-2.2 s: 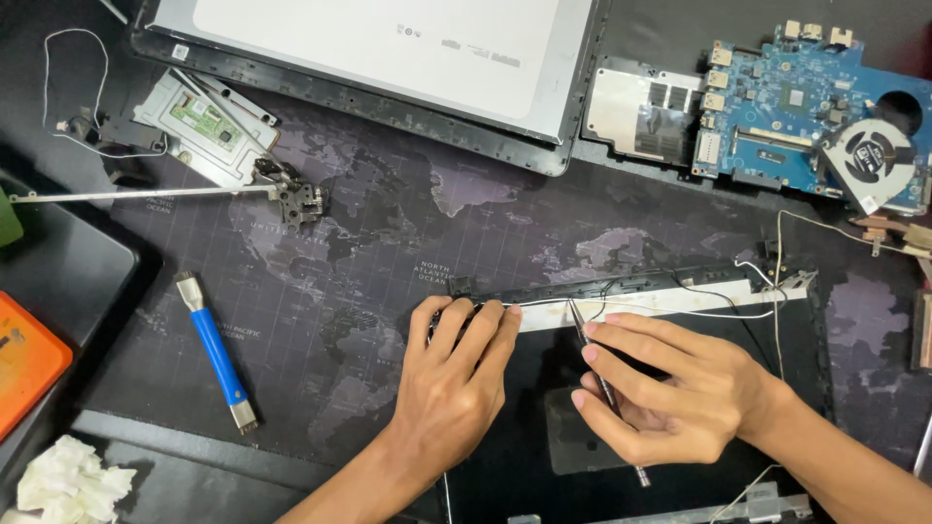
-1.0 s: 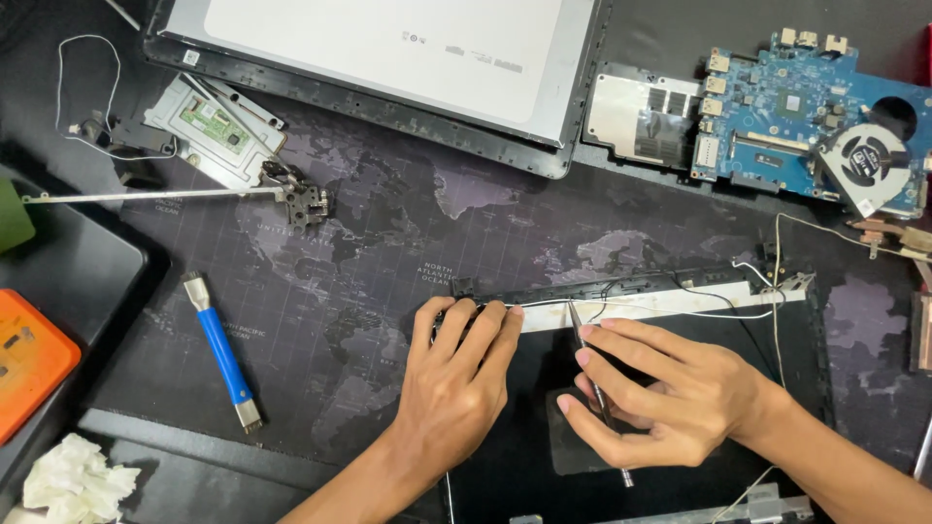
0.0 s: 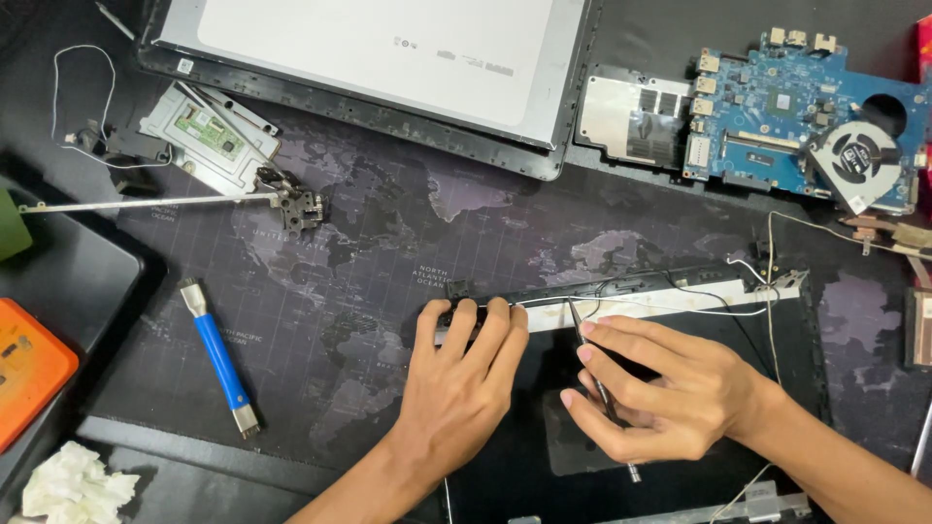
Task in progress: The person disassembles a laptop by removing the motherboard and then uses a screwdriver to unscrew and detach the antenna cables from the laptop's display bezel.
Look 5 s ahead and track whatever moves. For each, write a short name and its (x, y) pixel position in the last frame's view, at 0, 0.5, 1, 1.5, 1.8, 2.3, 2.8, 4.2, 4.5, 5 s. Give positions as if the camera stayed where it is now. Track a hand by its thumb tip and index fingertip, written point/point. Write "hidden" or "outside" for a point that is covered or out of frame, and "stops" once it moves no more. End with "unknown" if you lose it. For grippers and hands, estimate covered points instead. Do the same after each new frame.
metal tweezers: (603, 390) (600, 391) (606, 394) (645, 394) (652, 386) (673, 384) (678, 383) (829, 325) outside outside
black laptop display lid: (631, 415) (631, 415) (631, 415) (631, 415) (631, 415) (631, 415) (631, 415) (649, 408) (648, 411) (637, 412)
white antenna cable: (638, 307) (642, 306) (649, 311) (661, 307) (666, 303) (664, 294) (663, 294) (690, 302) (695, 289) (673, 287)
left hand: (497, 357)/(512, 307) (512, 350)/(537, 300) (512, 351)/(551, 305) (530, 343)/(575, 301) (542, 335)/(580, 299) (543, 343)/(589, 297) (548, 337)/(596, 296) (566, 334)/(617, 294) (568, 339)/(616, 299) (551, 339)/(599, 303)
right hand: (591, 365)/(572, 393) (588, 371)/(572, 394) (598, 378)/(576, 393) (626, 380)/(624, 397) (631, 379)/(635, 387) (642, 374)/(655, 381) (648, 365)/(658, 376) (792, 319)/(809, 310) (911, 280)/outside outside

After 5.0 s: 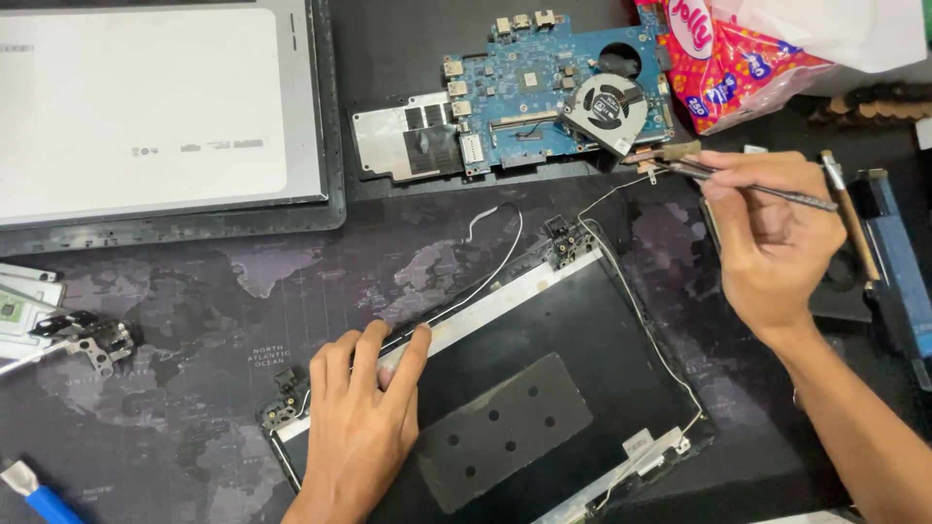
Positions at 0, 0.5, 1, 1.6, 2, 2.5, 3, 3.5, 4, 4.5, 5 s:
metal tweezers: (746, 182) (616, 282) (548, 320) (564, 301) (564, 300) (563, 301) (565, 301) (561, 300) (530, 359) (531, 359) (537, 382)
white antenna cable: (482, 287) (475, 292) (475, 296) (473, 296) (475, 296) (475, 297) (477, 299) (476, 296) (475, 300) stops
black antenna cable: (510, 256) (515, 269) (505, 279) (501, 284) (502, 285) (499, 283) (498, 280) (493, 277) (489, 277) hidden hidden
left hand: (394, 375)/(419, 327) (403, 375)/(421, 321) (405, 368)/(421, 321) (403, 378)/(428, 322) (397, 376)/(430, 324) (398, 376)/(431, 324) (416, 368)/(442, 320) (422, 365)/(448, 320) (421, 364)/(442, 323) (432, 369)/(451, 322) (429, 375)/(448, 319)
right hand: (716, 184)/(730, 178) (590, 293)/(601, 277) (532, 331)/(533, 320) (545, 311)/(551, 296) (544, 310)/(550, 296) (544, 310)/(549, 293) (547, 311)/(555, 295) (542, 308)/(550, 292) (512, 360)/(509, 352) (514, 360)/(511, 354) (519, 378)/(517, 379)

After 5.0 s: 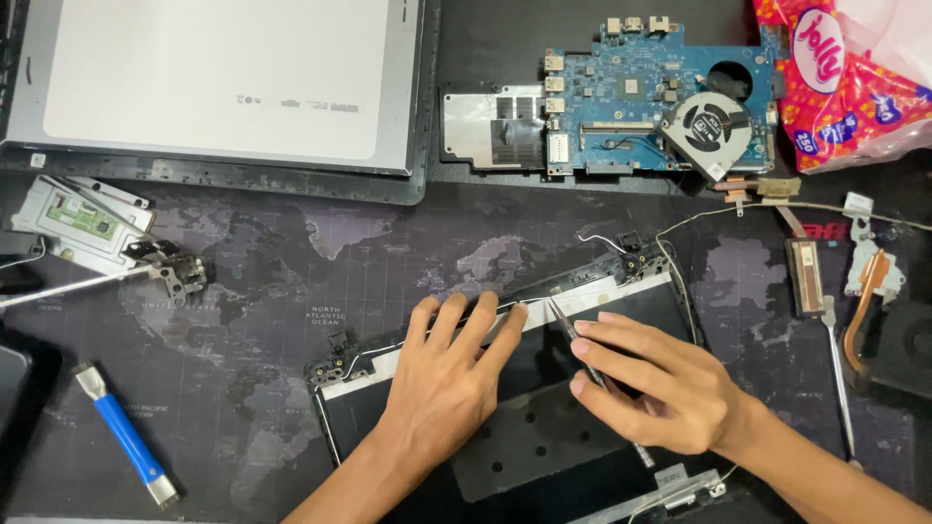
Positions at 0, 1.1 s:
black laptop display lid: (532, 415) (510, 422)
white antenna cable: (546, 298) (524, 298)
left hand: (485, 357)/(515, 305) (468, 365)/(490, 317)

